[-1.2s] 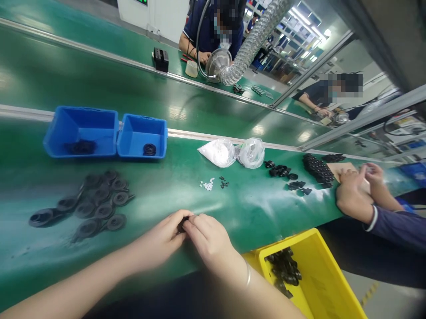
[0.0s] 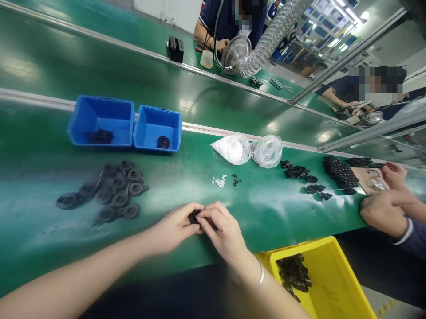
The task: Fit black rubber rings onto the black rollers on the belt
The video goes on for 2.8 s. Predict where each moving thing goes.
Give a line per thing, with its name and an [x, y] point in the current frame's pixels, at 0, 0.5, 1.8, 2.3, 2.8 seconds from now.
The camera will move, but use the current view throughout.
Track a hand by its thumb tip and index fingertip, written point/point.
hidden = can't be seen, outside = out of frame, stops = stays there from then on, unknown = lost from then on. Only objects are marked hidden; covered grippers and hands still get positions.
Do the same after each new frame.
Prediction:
round black roller: [194, 216] [196, 216] [276, 194] hidden hidden
cluster of black assembled rollers: [297, 172] [297, 172] [297, 172] [317, 175] [344, 186]
left hand: [208, 228]/[210, 218] [201, 228]/[207, 214] [211, 237]/[213, 217] unknown
right hand: [201, 219]/[197, 220] [204, 232]/[195, 216] [273, 193]/[277, 190] [288, 172]/[285, 166] [268, 187]/[263, 183]

